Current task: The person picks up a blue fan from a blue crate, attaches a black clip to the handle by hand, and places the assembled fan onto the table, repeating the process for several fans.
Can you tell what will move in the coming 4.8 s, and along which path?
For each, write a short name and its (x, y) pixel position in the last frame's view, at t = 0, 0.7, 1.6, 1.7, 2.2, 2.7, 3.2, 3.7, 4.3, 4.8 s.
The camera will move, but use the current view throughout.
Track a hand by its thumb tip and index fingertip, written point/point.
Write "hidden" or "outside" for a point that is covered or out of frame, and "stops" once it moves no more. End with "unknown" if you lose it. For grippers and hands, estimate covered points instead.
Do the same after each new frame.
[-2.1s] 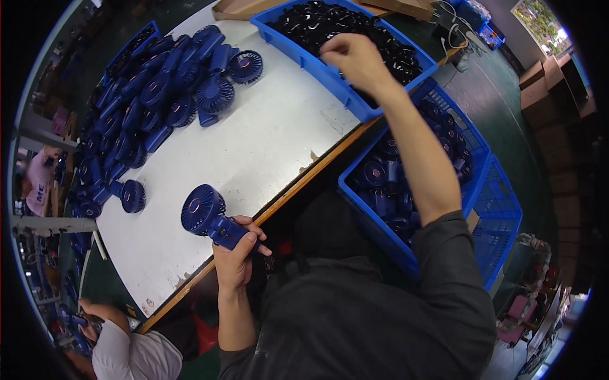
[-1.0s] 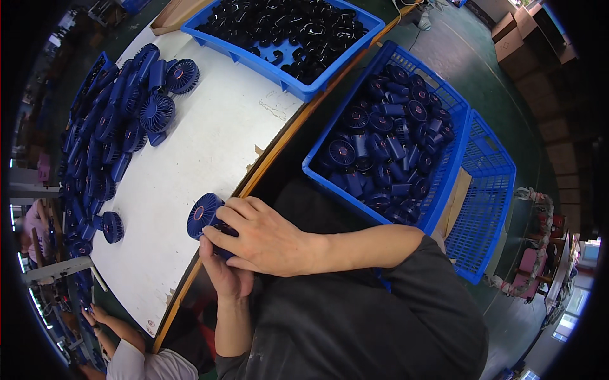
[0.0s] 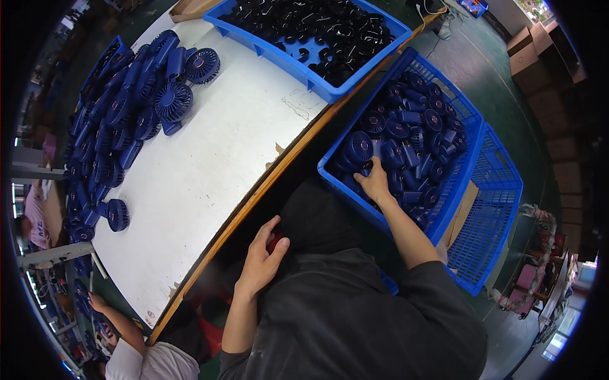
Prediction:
blue handheld fan: (114, 214) (114, 214) (114, 214) (114, 214) (114, 214) (113, 215) (204, 263) (192, 234) (177, 228) (202, 234)
black plastic clip: hidden hidden hidden hidden hidden hidden hidden hidden (257, 50) (208, 235)
left hand: (287, 240)/(277, 217) (346, 173)/(339, 157) (339, 185)/(338, 164) (338, 191)/(335, 171) (222, 281)/(216, 256) (128, 211)/(103, 217) (182, 298)/(175, 245) (181, 254)/(214, 206) (216, 237)/(210, 217) (221, 255)/(230, 232)
right hand: (356, 174)/(372, 157) (358, 191)/(368, 162) (369, 180)/(380, 160) (366, 177)/(378, 156) (372, 176)/(376, 155) (310, 202)/(305, 185) (227, 229)/(223, 223) (223, 265)/(220, 243) (264, 73)/(247, 50) (225, 243)/(205, 228)

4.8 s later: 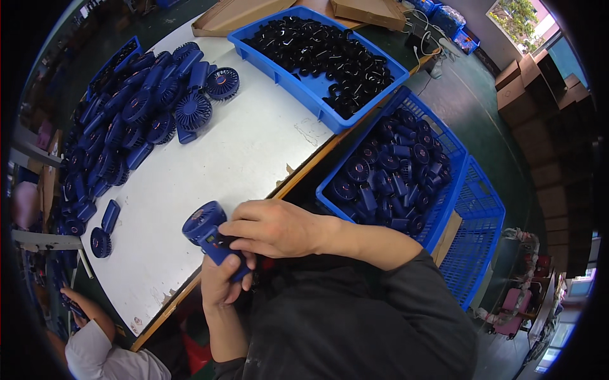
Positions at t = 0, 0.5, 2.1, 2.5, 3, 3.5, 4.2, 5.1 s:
blue handheld fan: (104, 232) (104, 232) (101, 233) (189, 268) (210, 260) (185, 240) (185, 244) (189, 247)
left hand: (234, 257)/(240, 239) (213, 242)/(235, 225) (103, 237)/(90, 248) (205, 283)/(165, 257) (187, 247)/(214, 219) (238, 270)/(228, 255) (231, 259)/(223, 248) (229, 259)/(225, 248)
right hand: (238, 246)/(221, 230) (241, 266)/(222, 232) (272, 251)/(264, 243) (239, 241)/(227, 219) (241, 291)/(234, 268) (324, 74)/(318, 68) (314, 81)/(312, 67) (309, 73)/(313, 66)

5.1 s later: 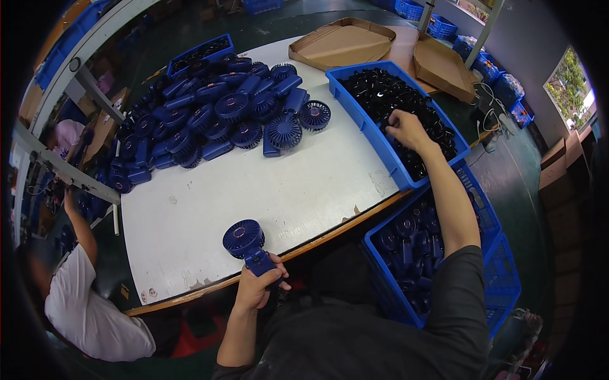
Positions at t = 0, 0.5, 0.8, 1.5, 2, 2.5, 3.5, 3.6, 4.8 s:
blue handheld fan: (250, 249) (278, 256) (282, 257) (391, 240) hidden hidden hidden hidden hidden
black plastic clip: (387, 124) (289, 259) (283, 259) hidden hidden hidden hidden hidden hidden
left hand: (280, 270)/(278, 260) (299, 275)/(303, 266) (286, 271)/(310, 267) (338, 299)/(325, 246) (314, 291)/(310, 263) (203, 198)/(185, 183) (209, 257)/(236, 227) (208, 263)/(236, 229) (292, 251)/(290, 234)
right hand: (389, 130)/(393, 124) (299, 261)/(294, 249) (300, 263)/(285, 250) (370, 268)/(371, 252) (424, 219)/(426, 219) (372, 247)/(370, 240) (287, 256)/(281, 225) (288, 260)/(280, 230) (323, 225)/(316, 218)

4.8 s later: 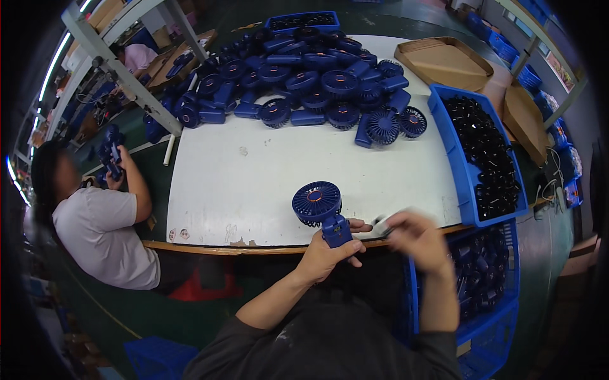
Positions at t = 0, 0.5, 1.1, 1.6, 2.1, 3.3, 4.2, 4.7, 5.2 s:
blue handheld fan: (324, 215) (326, 232) (374, 234) (465, 279) hidden hidden hidden hidden hidden
blue handheld fan: (269, 112) (269, 112) (269, 112) (270, 110) (251, 150) (359, 223) (371, 241) (428, 269) hidden
black plastic clip: (383, 226) (332, 228) hidden hidden hidden hidden hidden hidden hidden
left hand: (358, 243)/(360, 225) (344, 261)/(352, 251) (372, 259)/(362, 209) (250, 122)/(252, 102) (257, 166)/(249, 155) (361, 271)/(367, 252) (347, 234)/(371, 237) (392, 289)/(400, 236) (250, 182)/(238, 159)
right hand: (398, 229)/(394, 220) (342, 240)/(338, 223) (343, 268)/(354, 239) (454, 284)/(459, 284) (478, 252)/(486, 253) (478, 175)/(480, 169) (361, 256)/(367, 235) (403, 291)/(414, 274) (437, 307)/(444, 306)

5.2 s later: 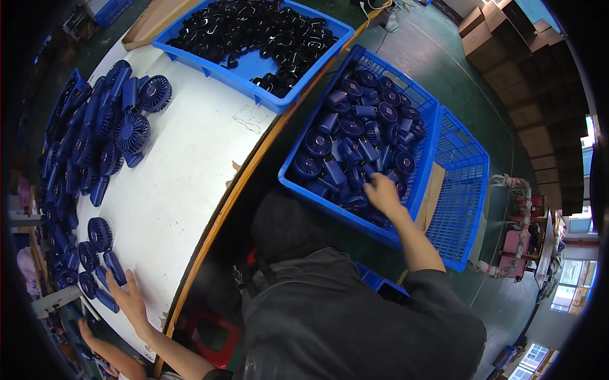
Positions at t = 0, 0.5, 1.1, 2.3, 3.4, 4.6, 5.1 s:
blue handheld fan: (105, 244) (106, 252) (168, 276) (167, 252) (370, 143) hidden hidden
blue handheld fan: (92, 262) (92, 262) (92, 262) (92, 262) (91, 266) (175, 237) (160, 253)
left hand: (126, 277)/(107, 273) (124, 268)/(110, 265) (160, 252)/(190, 237) (218, 265)/(222, 254) (100, 270)/(84, 274) (189, 265)/(205, 223) (201, 276)/(189, 260)
right hand: (363, 186)/(369, 177) (241, 261)/(231, 243) (218, 293)/(210, 272) (204, 251)/(188, 241) (360, 164)/(369, 157) (215, 223)/(220, 204) (255, 57)/(258, 56)

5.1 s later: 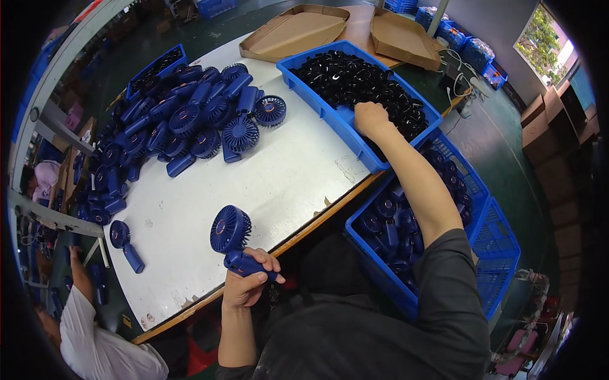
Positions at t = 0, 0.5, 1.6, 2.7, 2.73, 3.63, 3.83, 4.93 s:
blue handheld fan: (238, 242) (237, 243) (254, 245) (393, 209) (404, 201) hidden hidden hidden
blue handheld fan: (125, 243) (125, 243) (125, 243) (113, 252) (110, 257) (150, 256) (215, 260) (236, 252)
left hand: (267, 276)/(262, 260) (263, 267)/(258, 253) (294, 264)/(299, 254) (124, 248)/(107, 241) (112, 256)/(98, 250) (160, 267)/(157, 255) (218, 278)/(216, 256) (273, 278)/(265, 265)
right hand: (362, 116)/(363, 115) (352, 107)/(356, 103) (291, 243)/(281, 230) (378, 235)/(378, 231) (392, 222)/(393, 225) (445, 187)/(441, 183) (361, 225)/(357, 218) (369, 113)/(371, 109)

